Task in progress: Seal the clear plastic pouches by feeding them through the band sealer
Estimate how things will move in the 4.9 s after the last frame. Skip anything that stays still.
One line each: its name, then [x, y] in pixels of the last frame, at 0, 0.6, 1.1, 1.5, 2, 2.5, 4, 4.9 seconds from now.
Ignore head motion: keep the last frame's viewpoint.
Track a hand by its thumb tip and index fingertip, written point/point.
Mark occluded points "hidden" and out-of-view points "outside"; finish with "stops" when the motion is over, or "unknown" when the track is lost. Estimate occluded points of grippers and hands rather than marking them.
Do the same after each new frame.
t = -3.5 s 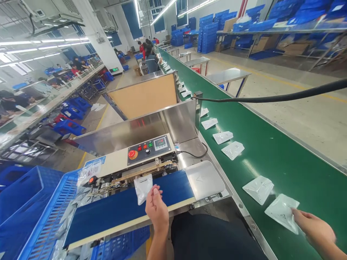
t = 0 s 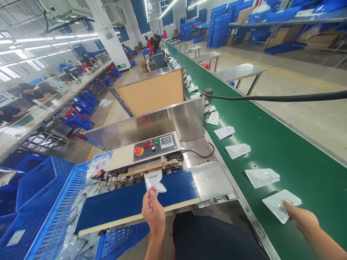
clear plastic pouch: [155, 181] [76, 206] [76, 206] [76, 206] hidden hidden hidden hidden
clear plastic pouch: hidden [216, 176] [203, 182] [182, 175] [155, 183] [131, 193] hidden hidden
clear plastic pouch: [262, 177] [262, 177] [262, 177] [262, 177] [262, 177] [258, 186] [146, 186] [146, 186]
clear plastic pouch: [238, 150] [238, 150] [238, 150] [238, 150] [238, 150] [238, 150] [281, 207] [187, 174]
left hand: [152, 190]/[153, 187] [207, 175]/[210, 169] [193, 174]/[198, 182] [176, 169]/[179, 177] [144, 192]/[143, 187] [217, 184]/[214, 175] [164, 183]/[166, 180] [182, 168]/[185, 176]

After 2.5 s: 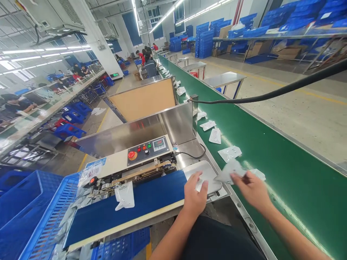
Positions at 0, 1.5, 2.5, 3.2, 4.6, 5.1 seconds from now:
clear plastic pouch: [230, 172] [141, 189] [141, 189] hidden hidden hidden
clear plastic pouch: [258, 175] [265, 198] [180, 175] [142, 190] [70, 215] hidden
clear plastic pouch: [230, 153] [230, 153] [230, 153] hidden [167, 181] [140, 190]
clear plastic pouch: [215, 136] [215, 136] [215, 136] [215, 136] [215, 136] [258, 182]
left hand: [206, 180]/[204, 173] [158, 184]/[160, 183] [176, 169]/[179, 177] [155, 193]/[155, 188] [159, 178]/[160, 179] [165, 185]/[167, 182]
right hand: [231, 174]/[241, 183] [269, 192]/[272, 199] [185, 165]/[191, 172] unknown

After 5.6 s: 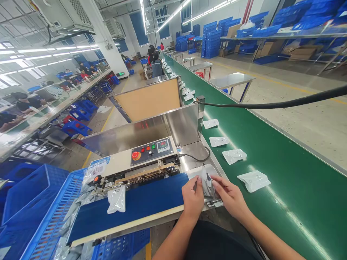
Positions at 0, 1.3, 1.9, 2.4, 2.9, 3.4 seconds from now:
clear plastic pouch: [208, 181] [140, 192] [140, 192] [140, 192] hidden hidden
clear plastic pouch: [254, 181] [250, 176] [200, 184] [195, 183] [169, 183] [142, 191]
clear plastic pouch: [234, 156] [234, 156] [234, 156] [234, 156] [234, 156] [268, 206]
left hand: [202, 178]/[208, 183] [162, 188]/[163, 186] [194, 178]/[200, 184] [187, 174]/[189, 185] [161, 175]/[164, 178] [154, 192]/[157, 191]
right hand: [212, 183]/[207, 179] [254, 172]/[257, 179] [205, 181]/[204, 182] [199, 171]/[201, 176] [181, 170]/[183, 173] [275, 193]/[279, 192]

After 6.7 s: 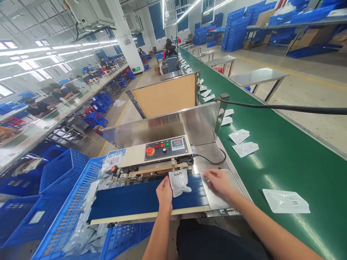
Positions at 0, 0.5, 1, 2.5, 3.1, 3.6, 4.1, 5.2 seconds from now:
clear plastic pouch: [179, 182] [153, 186] [153, 186] hidden hidden hidden hidden hidden
clear plastic pouch: [286, 201] [288, 203] [283, 200] [180, 182] [149, 186] [149, 186] [149, 186] hidden
clear plastic pouch: [246, 149] [246, 149] [246, 149] [246, 149] [258, 181] [255, 173] [220, 187] [156, 186]
left hand: [169, 176]/[169, 177] [173, 184]/[174, 183] [196, 184]/[196, 183] [170, 177]/[170, 177] [171, 188]/[171, 186] [184, 187]/[184, 184] [209, 179]/[212, 189] [147, 195]/[152, 191]
right hand: [205, 170]/[206, 176] [289, 200]/[286, 204] [292, 195]/[287, 200] [205, 167]/[206, 174] [270, 180]/[269, 186] [257, 177]/[256, 179] [220, 180]/[226, 190] unknown

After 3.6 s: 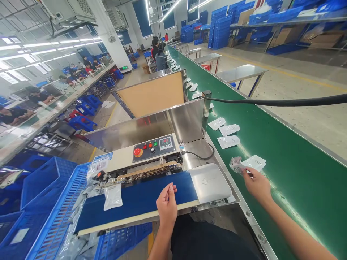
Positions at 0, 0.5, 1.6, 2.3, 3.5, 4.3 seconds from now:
clear plastic pouch: [237, 165] [202, 182] [144, 188] [102, 201] hidden hidden
clear plastic pouch: [254, 163] [254, 163] hidden [203, 187] [139, 189] [98, 201]
clear plastic pouch: [228, 142] [228, 142] [228, 142] [228, 142] [250, 175] [203, 184]
left hand: [173, 186]/[174, 183] [196, 175]/[201, 185] [137, 199]/[142, 194] [197, 178]/[203, 185] [152, 195]/[154, 191] [194, 177]/[196, 188]
right hand: [241, 168]/[241, 170] [207, 175]/[213, 184] unknown

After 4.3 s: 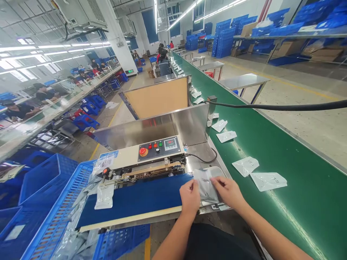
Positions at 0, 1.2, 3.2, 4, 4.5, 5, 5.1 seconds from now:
clear plastic pouch: [208, 184] [141, 187] hidden hidden hidden hidden hidden
clear plastic pouch: [269, 181] hidden [143, 187] [143, 187] hidden hidden hidden
clear plastic pouch: [246, 166] [246, 166] [276, 201] [203, 184] [177, 181] [150, 187] [145, 188]
clear plastic pouch: [227, 136] [227, 136] [227, 136] [227, 136] [227, 136] [263, 197] [258, 194]
left hand: [197, 178]/[199, 189] [162, 191]/[162, 188] [170, 181]/[172, 179] [194, 176]/[197, 182] [168, 171]/[170, 174] [156, 193]/[162, 204] [167, 190]/[172, 201]

